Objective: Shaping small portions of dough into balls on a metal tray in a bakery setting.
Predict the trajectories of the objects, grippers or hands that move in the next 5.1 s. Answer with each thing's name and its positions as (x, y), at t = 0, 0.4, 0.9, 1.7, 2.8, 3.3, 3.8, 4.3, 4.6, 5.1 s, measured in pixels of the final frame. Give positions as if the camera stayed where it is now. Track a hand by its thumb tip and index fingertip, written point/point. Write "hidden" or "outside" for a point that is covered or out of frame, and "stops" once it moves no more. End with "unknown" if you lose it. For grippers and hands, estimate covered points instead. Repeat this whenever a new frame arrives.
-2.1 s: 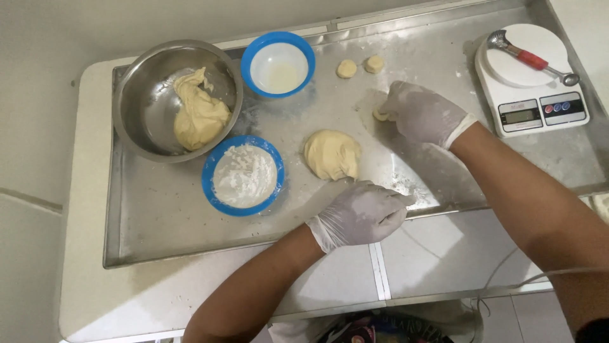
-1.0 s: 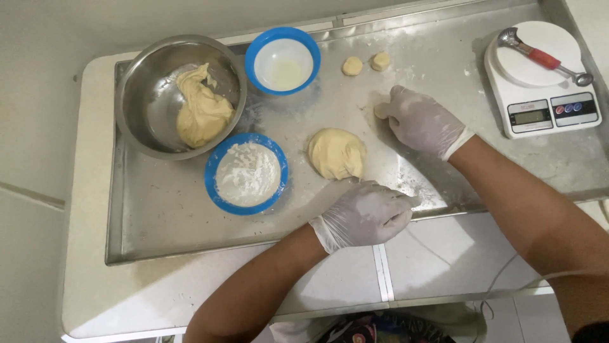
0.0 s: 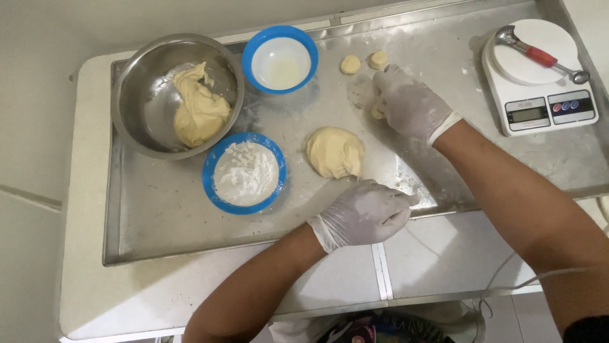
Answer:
small piece of yellow dough: (379, 111) (378, 112) (378, 112) (380, 111) (381, 108) (380, 109) (386, 108) (395, 136) (387, 148) (376, 129)
left hand: (405, 211)/(407, 207) (405, 212)/(408, 208) (403, 212)/(397, 214) (405, 213)/(401, 215) (407, 212)/(400, 214) (404, 213)/(395, 216) (385, 184)/(393, 180) (387, 167)/(365, 124) (381, 153)/(378, 141) (332, 127)/(337, 129)
right hand: (376, 99)/(382, 82) (378, 111)/(381, 107) (401, 132)/(388, 118) (386, 109)/(380, 102) (389, 104)/(389, 101) (385, 126)/(380, 110) (389, 109)/(382, 105) (412, 118)/(392, 123) (391, 151)/(381, 135) (418, 120)/(410, 112)

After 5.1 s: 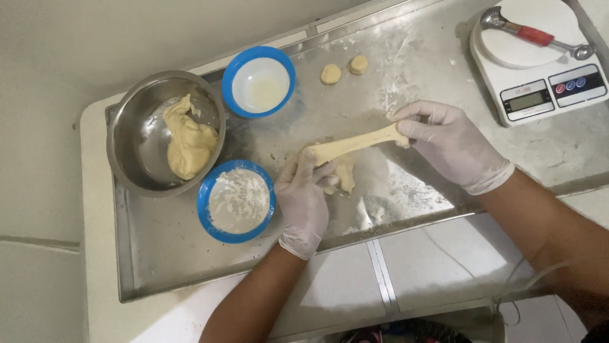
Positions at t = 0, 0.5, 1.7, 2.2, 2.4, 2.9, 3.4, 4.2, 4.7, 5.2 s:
small piece of yellow dough: (356, 143) (365, 158) (365, 163) (376, 178) (363, 175) (358, 168) (354, 164) (335, 196) (320, 195) (321, 186)
left hand: (310, 148)/(317, 147) (369, 185)/(354, 155) (387, 195)/(354, 150) (386, 189)/(376, 158) (368, 176)/(371, 157) (364, 174)/(355, 145) (349, 176)/(332, 128) (334, 173)/(314, 130) (285, 163)/(314, 129) (280, 169)/(328, 127)
right hand: (398, 128)/(389, 120) (374, 159)/(372, 144) (362, 178)/(370, 157) (369, 183)/(354, 173) (375, 161)/(351, 173) (358, 184)/(352, 171) (359, 171)/(358, 146) (362, 208)/(349, 177) (333, 255)/(313, 191) (330, 247)/(308, 192)

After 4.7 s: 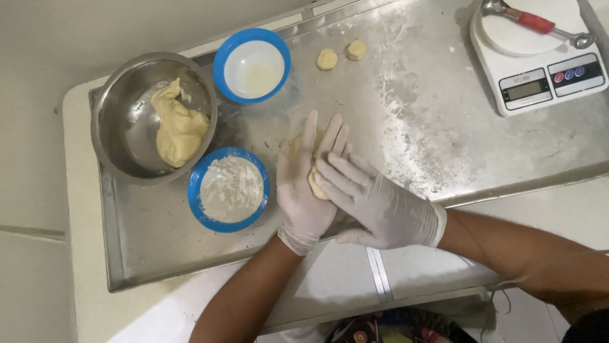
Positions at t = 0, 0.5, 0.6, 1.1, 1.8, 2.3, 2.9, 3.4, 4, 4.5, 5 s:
small piece of yellow dough: (318, 184) (319, 174) (319, 172) (302, 187) (303, 188) (323, 168) (328, 190) (356, 151) (364, 89) (366, 95) (367, 100)
left hand: (282, 151)/(312, 116) (277, 156)/(327, 113) (260, 161)/(324, 118) (268, 155)/(320, 116) (271, 154)/(327, 120) (263, 151)/(333, 112) (290, 139)/(343, 137) (295, 141)/(357, 132) (310, 144)/(378, 144) stops
right hand: (331, 244)/(311, 180) (327, 237)/(305, 180) (330, 225)/(317, 162) (331, 256)/(303, 203) (335, 265)/(302, 208) (329, 209)/(324, 144) (334, 229)/(311, 173) (346, 185)/(335, 144) (380, 92)/(347, 82) (386, 133)/(359, 95) (377, 157)/(365, 107)

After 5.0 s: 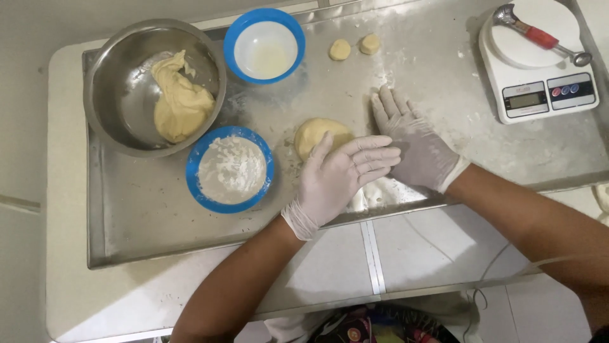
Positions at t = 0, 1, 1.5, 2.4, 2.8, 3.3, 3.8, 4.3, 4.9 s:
small piece of yellow dough: (377, 95) (384, 98) (393, 117) (395, 139) (392, 134) (363, 83) (372, 94) (373, 98) (380, 126)
left hand: (325, 132)/(389, 139) (328, 131)/(387, 142) (327, 132)/(383, 143) (315, 131)/(375, 136) (315, 131)/(375, 136) (316, 131)/(376, 137) (316, 131)/(375, 137) (320, 131)/(377, 137) (328, 131)/(343, 121)
right hand: (380, 153)/(374, 102) (384, 138)/(381, 98) (420, 121)/(402, 84) (395, 162)/(393, 121) (387, 150)/(384, 130) (380, 92)/(356, 79) (376, 147)/(363, 110) (375, 112)/(368, 85) (387, 126)/(379, 105)

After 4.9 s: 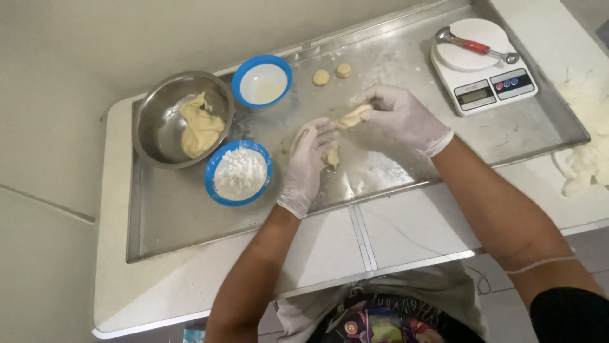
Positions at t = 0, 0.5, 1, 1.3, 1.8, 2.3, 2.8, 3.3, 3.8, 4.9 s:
small piece of yellow dough: (353, 117) (333, 139) (335, 141) (342, 137) (347, 134) (328, 134) (318, 141) (330, 139) (331, 143) (329, 149)
left hand: (313, 128)/(326, 119) (329, 139)/(330, 128) (323, 136)/(328, 130) (320, 136)/(323, 130) (312, 137)/(324, 134) (302, 131)/(318, 121) (336, 148)/(315, 118) (325, 144)/(321, 118) (323, 142)/(331, 131) (307, 146)/(313, 134)
right hand: (361, 118)/(353, 102) (342, 141)/(331, 129) (340, 134)/(334, 126) (355, 126)/(352, 119) (374, 114)/(369, 118) (352, 127)/(339, 112) (348, 165)/(320, 132) (334, 146)/(329, 125) (343, 137)/(342, 144) (346, 156)/(338, 148)

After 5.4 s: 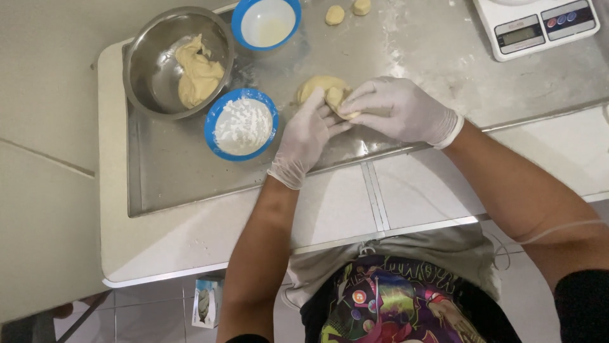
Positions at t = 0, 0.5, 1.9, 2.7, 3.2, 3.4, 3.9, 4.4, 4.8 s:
small piece of yellow dough: (340, 103) (349, 122) (345, 95) (348, 93) (349, 90) (348, 92) (344, 87) (336, 72) (338, 90)
left hand: (320, 88)/(340, 87) (330, 91)/(352, 96) (349, 104)/(346, 88) (338, 98)/(341, 87) (326, 93)/(335, 88) (319, 91)/(330, 90) (326, 92)/(336, 85) (345, 105)/(328, 65) (337, 100)/(333, 82)
right hand: (347, 121)/(340, 113) (344, 130)/(343, 119) (351, 98)/(344, 85) (358, 91)/(352, 89) (372, 80)/(366, 81) (369, 76)/(363, 84) (370, 82)/(351, 76) (369, 111)/(341, 71) (365, 89)/(353, 67)

